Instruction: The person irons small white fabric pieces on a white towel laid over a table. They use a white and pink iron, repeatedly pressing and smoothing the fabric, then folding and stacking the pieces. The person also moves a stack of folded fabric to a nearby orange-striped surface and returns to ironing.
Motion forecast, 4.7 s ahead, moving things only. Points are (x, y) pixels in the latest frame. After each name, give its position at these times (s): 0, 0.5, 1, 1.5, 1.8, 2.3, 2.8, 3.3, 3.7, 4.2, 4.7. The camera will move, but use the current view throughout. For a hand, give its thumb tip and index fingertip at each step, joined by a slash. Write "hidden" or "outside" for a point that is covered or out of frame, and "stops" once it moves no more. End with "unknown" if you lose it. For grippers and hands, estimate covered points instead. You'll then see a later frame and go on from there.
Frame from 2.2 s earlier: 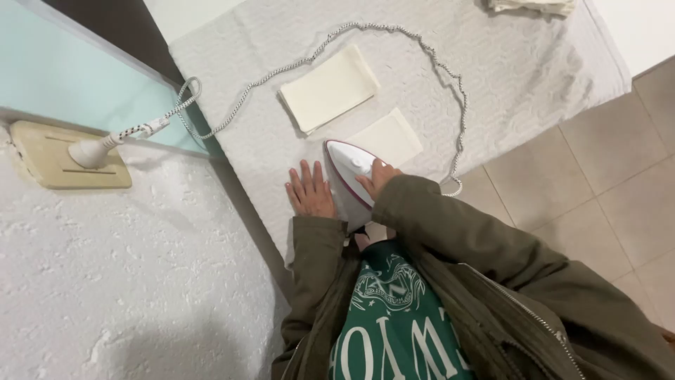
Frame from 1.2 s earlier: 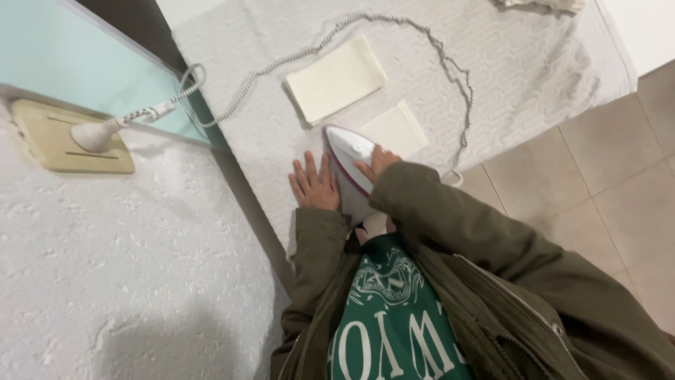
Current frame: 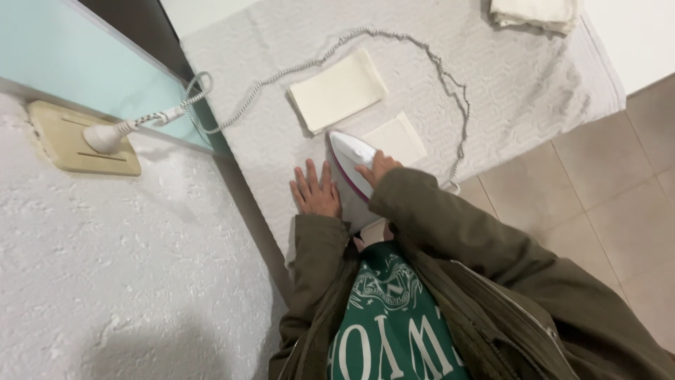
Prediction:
white and pink iron: (361, 166) (369, 161) (368, 159) (368, 158) (376, 156) (396, 156) (407, 155) (414, 151) (421, 142) (429, 154) (429, 154)
small white fabric piece: (386, 147) (386, 147) (386, 147) (386, 147) (386, 147) (386, 147) (386, 147) (386, 147) (386, 147) (352, 206) (327, 162)
left hand: (333, 183)/(326, 162) (332, 184)/(325, 161) (336, 176)/(326, 155) (341, 179)/(333, 155) (341, 179)/(333, 155) (346, 183)/(337, 158) (346, 181)/(337, 157) (345, 182)/(336, 157) (336, 192)/(317, 182) (322, 210)/(315, 206) (294, 165)/(285, 158)
right hand: (355, 167)/(378, 166) (362, 164)/(384, 164) (365, 164)/(387, 165) (365, 162)/(389, 162) (373, 161)/(396, 163) (390, 154)/(412, 159) (402, 153)/(421, 159) (409, 149)/(429, 155) (417, 134)/(439, 128) (383, 190)/(374, 176) (350, 141)/(356, 126)

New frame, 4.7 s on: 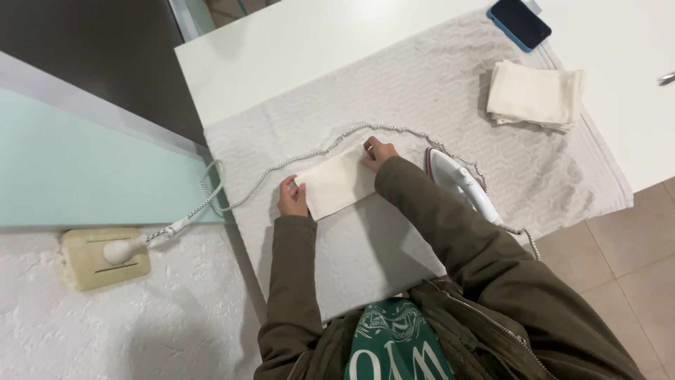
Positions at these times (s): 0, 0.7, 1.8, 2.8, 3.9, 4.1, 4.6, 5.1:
small white fabric piece: (535, 94) (490, 64) (500, 282) (388, 239) (475, 254) (452, 257) (365, 240) (358, 235)
left hand: (303, 183)/(294, 175) (290, 246)/(280, 233) (408, 251)/(412, 241) (333, 249)/(333, 245) (371, 268)/(371, 264) (363, 265)/(363, 262) (324, 258)/(336, 252) (343, 251)/(320, 233)
right hand: (360, 160)/(366, 145) (447, 108)/(450, 92) (416, 266)/(413, 238) (557, 72)/(572, 44) (454, 266)/(448, 248) (446, 259)/(437, 250) (420, 227)/(406, 222) (401, 222)/(404, 196)

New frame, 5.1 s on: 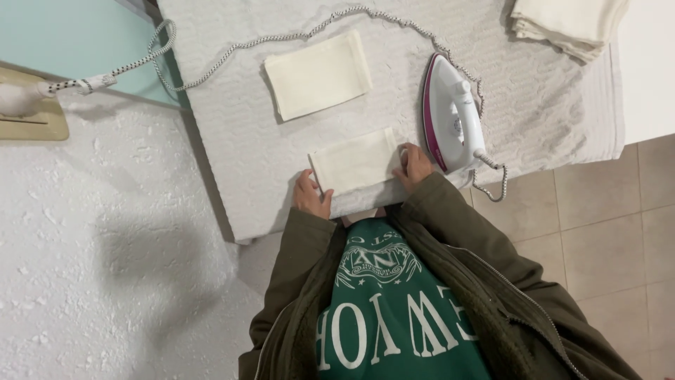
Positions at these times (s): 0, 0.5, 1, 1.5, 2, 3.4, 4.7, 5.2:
white and pink iron: (454, 114) (463, 127) (421, 155) (373, 167) (365, 156) (362, 154) stops
small white fabric piece: (355, 163) (380, 165) stops
left hand: (331, 193)/(309, 171) (331, 185)/(327, 163) (334, 173)/(333, 157) (335, 169)/(324, 144) (333, 166)/(325, 139) stops
right hand: (395, 171)/(404, 145) (462, 122)/(480, 100) (427, 160)/(444, 151) (373, 170)/(393, 164) (366, 162)/(387, 158) (364, 157)/(382, 155) stops

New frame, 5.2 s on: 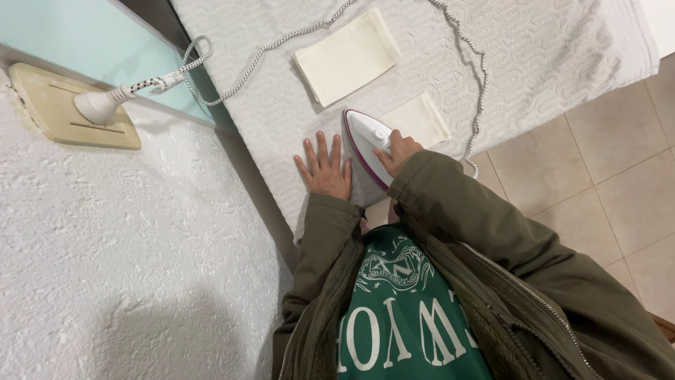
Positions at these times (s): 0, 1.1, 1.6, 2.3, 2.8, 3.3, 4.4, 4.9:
white and pink iron: (374, 147) (428, 113) (424, 106) (420, 145) (409, 154) (412, 156) (405, 153) (403, 152)
left hand: (350, 160)/(337, 135) (352, 158)/(335, 135) (400, 137)/(391, 108) (375, 178)/(361, 150) (360, 192)/(346, 165) (361, 193)/(350, 164) (363, 192)/(352, 160) (362, 186)/(351, 155)
right hand: (376, 151)/(394, 146) (431, 106)/(449, 105) (424, 100)/(440, 97) (415, 136)/(434, 133) (408, 149)/(423, 151) (410, 150)/(425, 154) (401, 148)/(417, 152) (401, 150)/(417, 152)

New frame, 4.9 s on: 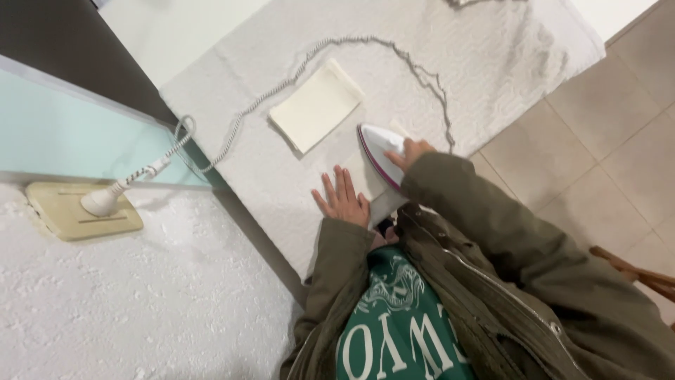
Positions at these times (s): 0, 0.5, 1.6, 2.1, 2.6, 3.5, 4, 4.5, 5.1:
white and pink iron: (390, 156) (381, 145) (392, 133) (395, 138) (397, 133) (396, 142) (393, 132) (388, 128) (403, 116)
left hand: (360, 194)/(343, 169) (358, 197)/(341, 172) (354, 196)/(337, 171) (354, 239)/(377, 212) outside/(453, 379) (370, 160)/(353, 137) (367, 162)/(350, 138) stops
right hand: (387, 155)/(404, 154) (376, 145)/(397, 145) (386, 127)/(408, 126) (387, 131)/(407, 130) (392, 123)/(414, 122) (390, 142)/(403, 137) (385, 139)/(401, 132) (381, 134)/(399, 127) (397, 122)/(413, 121)

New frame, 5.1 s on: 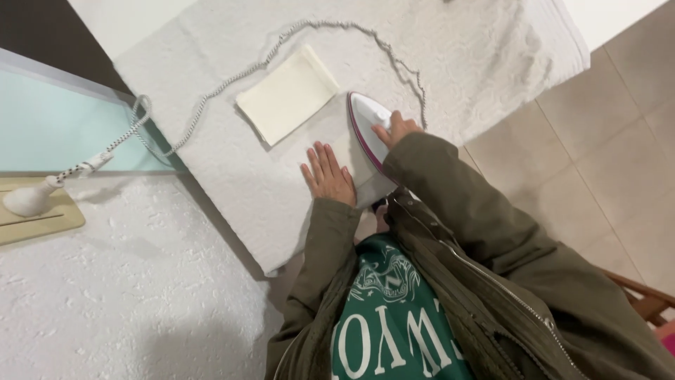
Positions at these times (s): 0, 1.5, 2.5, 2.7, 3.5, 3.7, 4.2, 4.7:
white and pink iron: (377, 130) (374, 144) (433, 125) (433, 125) (433, 125) (433, 125) (427, 113) (360, 162)
small white fabric piece: (346, 158) (346, 158) (346, 158) (362, 183) (351, 187) (355, 177) (354, 168) (350, 167)
left hand: (345, 169)/(326, 146) (354, 164)/(340, 139) (355, 158)/(341, 146) (355, 156)/(349, 150) (328, 175)/(320, 171) (325, 184)/(321, 175) (335, 193)/(313, 175) (313, 194)/(306, 184)
right hand: (377, 130)/(394, 129) (374, 139)/(393, 136) (392, 149)/(398, 125) (374, 172)/(378, 144) (382, 168)/(379, 159) (385, 138)/(385, 123) (427, 108)/(444, 107) (366, 165)/(380, 158)

